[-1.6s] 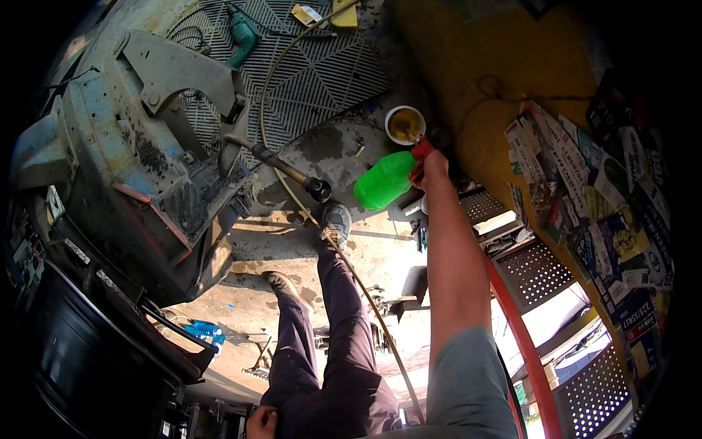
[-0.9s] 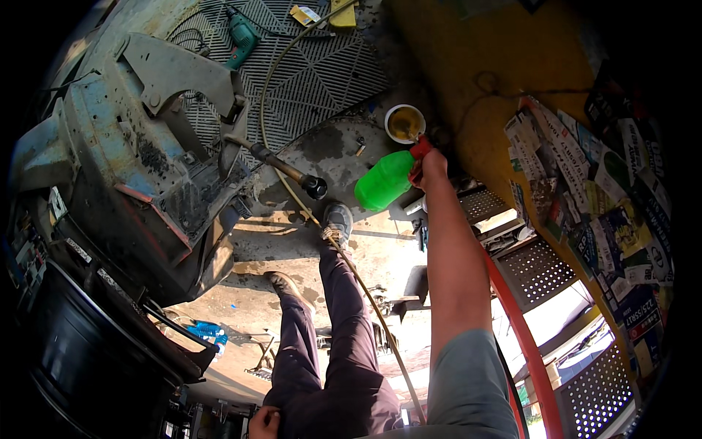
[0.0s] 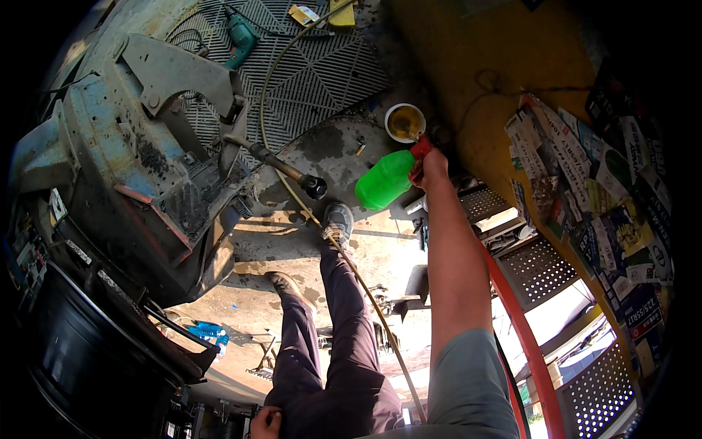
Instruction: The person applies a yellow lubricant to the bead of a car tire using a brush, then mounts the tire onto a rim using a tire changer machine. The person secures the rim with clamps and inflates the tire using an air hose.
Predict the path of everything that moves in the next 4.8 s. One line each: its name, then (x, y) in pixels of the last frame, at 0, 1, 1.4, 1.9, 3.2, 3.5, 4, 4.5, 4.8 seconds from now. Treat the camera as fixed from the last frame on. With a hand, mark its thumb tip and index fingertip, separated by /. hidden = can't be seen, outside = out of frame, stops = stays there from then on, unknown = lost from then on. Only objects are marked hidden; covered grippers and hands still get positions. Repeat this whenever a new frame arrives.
green spray bottle with red nozzle: (388, 178) (391, 177) (396, 195) (398, 206) stops
small wooden-handled brush: (409, 132) (409, 132) (409, 132) (409, 132) (416, 123) (424, 115) (410, 120) (419, 116) (418, 116)
left hand: (279, 415)/(279, 412) (279, 414)/(280, 413) (278, 413)/(279, 410) (278, 413)/(278, 411) (273, 421)/(272, 418) (267, 422)/(267, 420) (269, 420)/(268, 417) (273, 425)/(272, 423) (270, 427)/(270, 425)
right hand: (424, 135)/(422, 154) (427, 138)/(416, 151) (396, 224)/(402, 222) (429, 192)/(435, 186) (412, 143)/(414, 143) (414, 134)/(414, 136) (407, 140)/(409, 139) (413, 136)/(414, 136) (410, 134)/(410, 134)

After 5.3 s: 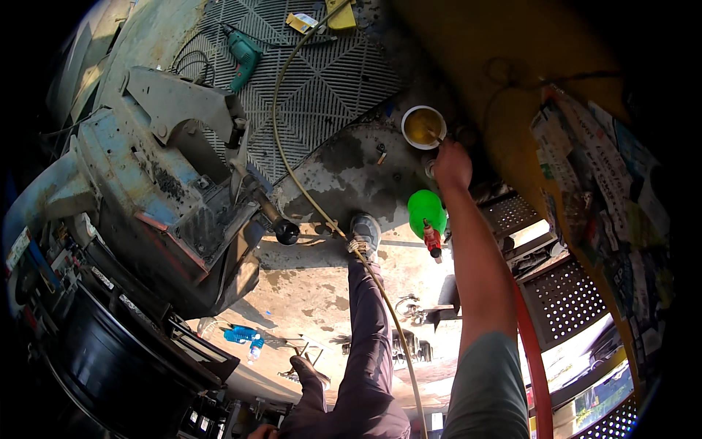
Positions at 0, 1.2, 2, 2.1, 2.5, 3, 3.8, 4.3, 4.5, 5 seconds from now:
small wooden-handled brush: (435, 136) (442, 247) hidden hidden hidden hidden hidden outside hidden outside
left hand: (276, 433)/(276, 430) (265, 419)/(265, 413) outside unknown
right hand: (442, 153)/(442, 151) (447, 248)/(438, 253) unknown

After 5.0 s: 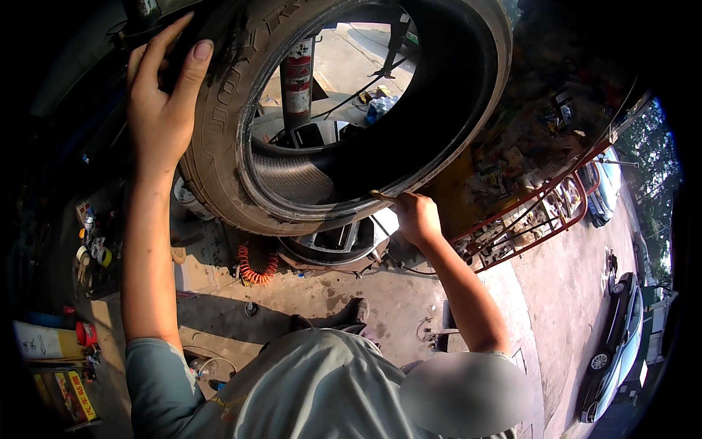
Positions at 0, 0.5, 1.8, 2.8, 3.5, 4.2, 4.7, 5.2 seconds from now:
small wooden-handled brush: (384, 198) (373, 201) (305, 210) (401, 192) (327, 63) (482, 153) (484, 66) (488, 70)
black car tire: (346, 97) (343, 100) (351, 99) (346, 101) (349, 88) (339, 79) (304, 81) (316, 90)
left hand: (206, 52)/(195, 22) (215, 41)/(193, 18) (213, 42)/(188, 20) (208, 42)/(191, 20) (216, 51)/(195, 22) (346, 139)/(343, 128) (492, 59)/(482, 62) (512, 66)/(502, 68)
right hand: (405, 201)/(407, 203) (386, 213)/(390, 214) (330, 223)/(330, 220) (408, 204)/(411, 210) (376, 84)/(363, 99) (504, 174)/(496, 173) (492, 84)/(480, 83) (494, 96)/(478, 87)

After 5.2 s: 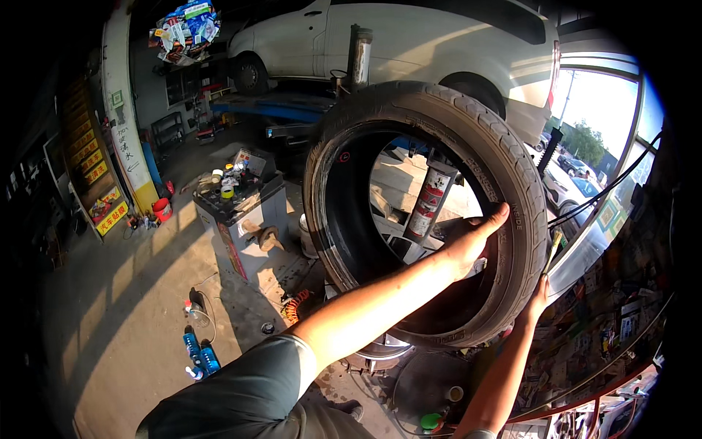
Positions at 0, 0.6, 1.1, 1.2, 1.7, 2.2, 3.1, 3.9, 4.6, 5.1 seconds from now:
small wooden-handled brush: (553, 250) (459, 305) (460, 210) (474, 190) (512, 209) (509, 187) (508, 211) (461, 271) (392, 311) (455, 271)
black car tire: (426, 214) (384, 222) (440, 212) (451, 207) (465, 198) (465, 199) (451, 207) (455, 215) hidden hidden
left hand: (504, 206)/(519, 220) (331, 96)/(338, 87) (411, 131)/(415, 99) (419, 130)/(419, 97) (440, 123)/(419, 88) (437, 126)/(418, 91) (423, 122)/(418, 93) (459, 138)/(450, 102) unknown
right hand: (547, 277)/(539, 265) (435, 342)/(427, 325) (479, 240)/(484, 236) (490, 217)/(495, 214) (516, 220)/(512, 223) (510, 210)/(509, 211) (512, 237)/(513, 221) (465, 280)/(464, 277) (411, 311)/(408, 314) (459, 287)/(459, 285)

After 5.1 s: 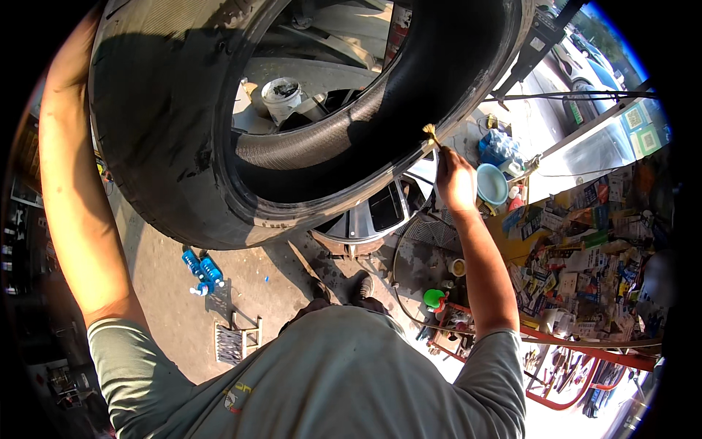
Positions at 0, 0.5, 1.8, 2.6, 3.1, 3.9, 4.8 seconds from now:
small wooden-handled brush: (434, 137) (447, 178) (460, 281) (483, 177) (378, 187) (327, 213) (293, 182)
black car tire: hidden hidden hidden (329, 74) (321, 101) (291, 139) (290, 106)
right hand: (441, 161)/(441, 157) (460, 195)/(457, 193) (463, 286)/(459, 284) (506, 194)/(502, 192) (394, 193)/(396, 193) (354, 210)/(350, 215) (345, 178)/(332, 195)

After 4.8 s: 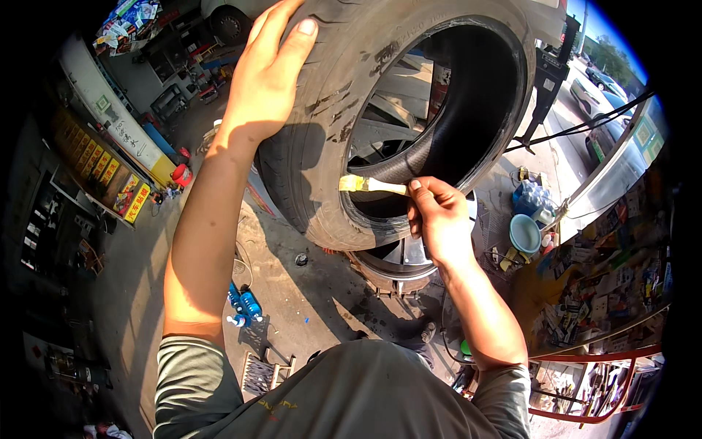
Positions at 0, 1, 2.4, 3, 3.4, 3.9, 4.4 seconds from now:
small wooden-handled brush: (375, 185) (387, 129) (523, 90) (518, 107) (502, 144) (487, 173) (465, 182)
black car tire: (395, 115) (422, 82) (434, 77) (432, 87) (416, 101) (404, 109) (395, 121)
left hand: (309, 26)/outside (309, 26)/(299, 1) (294, 23)/(266, 12) (301, 28)/(282, 9) (297, 38)/(291, 6) (344, 9)/outside (316, 25)/(315, 0)
right hand: (414, 184)/(403, 197) (429, 153)/(429, 133) (536, 108)/(537, 103) (530, 120)/(532, 117) (513, 152)/(512, 153) (502, 174)/(500, 179) (474, 194)/(472, 187)

